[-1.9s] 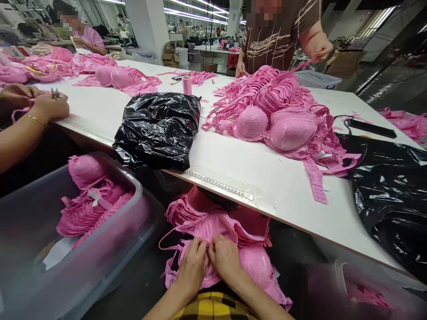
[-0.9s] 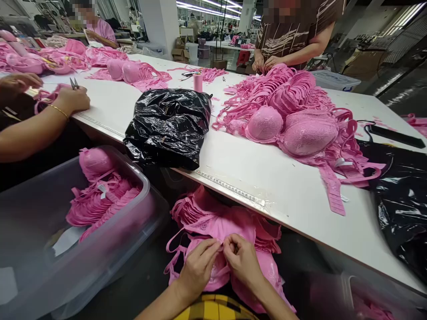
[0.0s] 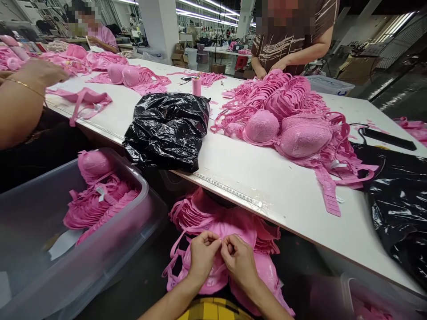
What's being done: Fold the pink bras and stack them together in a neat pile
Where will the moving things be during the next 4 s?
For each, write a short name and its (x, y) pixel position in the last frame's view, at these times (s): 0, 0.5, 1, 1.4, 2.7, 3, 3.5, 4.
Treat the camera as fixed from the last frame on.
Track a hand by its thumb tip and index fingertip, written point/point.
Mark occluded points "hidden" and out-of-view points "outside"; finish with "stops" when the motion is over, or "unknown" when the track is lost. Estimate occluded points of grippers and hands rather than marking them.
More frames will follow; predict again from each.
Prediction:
pink bra: (223, 236) (227, 235) (229, 236) (230, 234) (225, 244) (224, 250) (222, 248) (225, 255)
left hand: (220, 241)/(222, 240) (222, 240)/(227, 238) (226, 243)/(226, 239) (229, 239)/(223, 236) (215, 241)/(213, 231) (214, 254)/(217, 232) (227, 246)/(225, 223) (222, 258)/(219, 232)
right hand: (226, 242)/(226, 251) (228, 242)/(229, 251) (230, 243)/(231, 253) (230, 242)/(231, 252) (233, 263)/(227, 257) (237, 238)/(237, 238) (235, 240)/(231, 230) (237, 242)/(235, 238)

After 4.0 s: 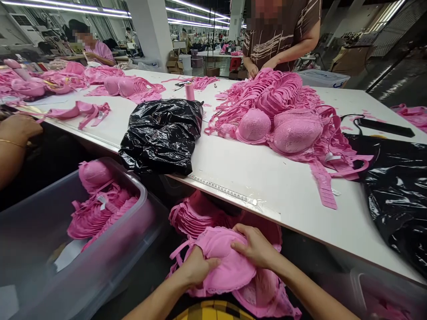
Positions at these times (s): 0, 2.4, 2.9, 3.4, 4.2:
pink bra: (223, 256) hidden hidden (227, 239) (227, 239)
pink oval bra pad: hidden hidden hidden (192, 230) (246, 259)

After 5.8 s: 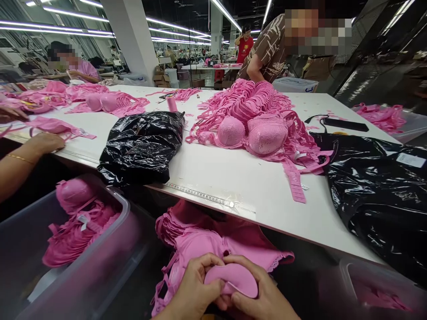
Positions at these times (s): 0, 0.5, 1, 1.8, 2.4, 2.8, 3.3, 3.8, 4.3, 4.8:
pink bra: (219, 244) (219, 244) (219, 244) (225, 251) (209, 261) (210, 266) (204, 260) (203, 257) (203, 257) (200, 253)
pink oval bra pad: (232, 279) (227, 282) (237, 289) hidden hidden hidden hidden hidden hidden hidden
left hand: (228, 284)/(226, 273) (232, 296)/(240, 275) (229, 276)/(232, 283) (246, 247)/(245, 243) (254, 271)/(252, 270) (249, 272)/(250, 273) (253, 270)/(255, 277) stops
right hand: (229, 289)/(222, 265) (237, 271)/(233, 268) (234, 298)/(229, 278) (274, 239)/(264, 238) (276, 290)/(277, 305) (284, 289)/(276, 284) (278, 287)/(269, 283) (269, 286)/(264, 280) (270, 278)/(261, 273) (255, 269)/(254, 264)

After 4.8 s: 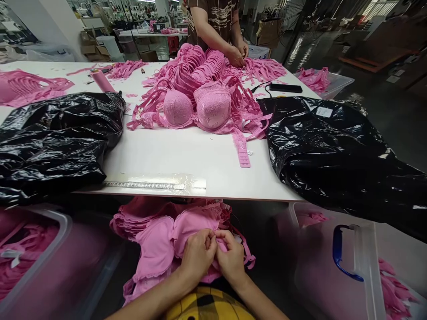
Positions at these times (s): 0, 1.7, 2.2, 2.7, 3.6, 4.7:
pink bra: (176, 240) (173, 248) (173, 255) (172, 253) (176, 271) (175, 276)
left hand: (213, 240)/(215, 246) (206, 251)/(211, 278) (209, 262)/(211, 277) unknown
right hand: (216, 240)/(215, 236) (211, 247)/(210, 239) (209, 250)/(204, 246) (212, 253)/(207, 257) (212, 252)/(208, 252) (212, 264)/(210, 259)

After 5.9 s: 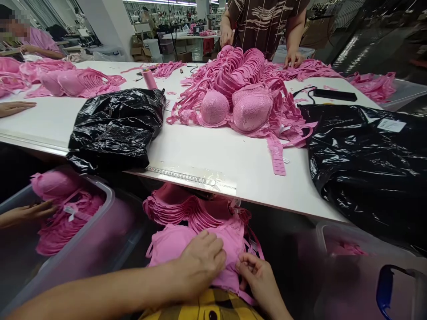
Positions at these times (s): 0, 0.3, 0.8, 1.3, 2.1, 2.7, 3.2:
pink bra: (197, 249) (197, 248) (196, 249) (193, 249) (191, 244) (192, 237) (195, 241)
left hand: (219, 261)/(220, 259) (215, 264)/(215, 270) (220, 273)/(225, 275) (224, 252)/(225, 256) (224, 254)/(225, 259) (221, 251)/(225, 250) (212, 270)/(223, 260)
right hand: (233, 260)/(235, 268) (236, 262)/(238, 270) (231, 261)/(231, 266) (230, 255)/(224, 253) (227, 249)/(228, 247) (228, 240)/(234, 249) (233, 242)/(235, 244)

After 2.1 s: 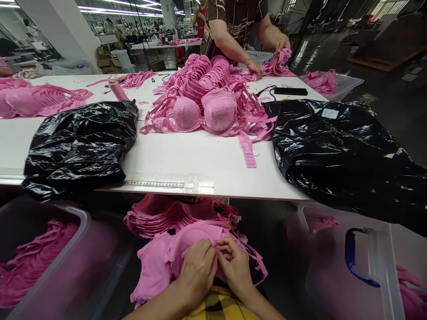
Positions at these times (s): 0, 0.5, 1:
left hand: (213, 256)/(216, 261) (208, 254)/(213, 252) (201, 275)/(211, 261)
right hand: (216, 250)/(217, 248) (214, 241)/(222, 248) (218, 242)/(223, 244)

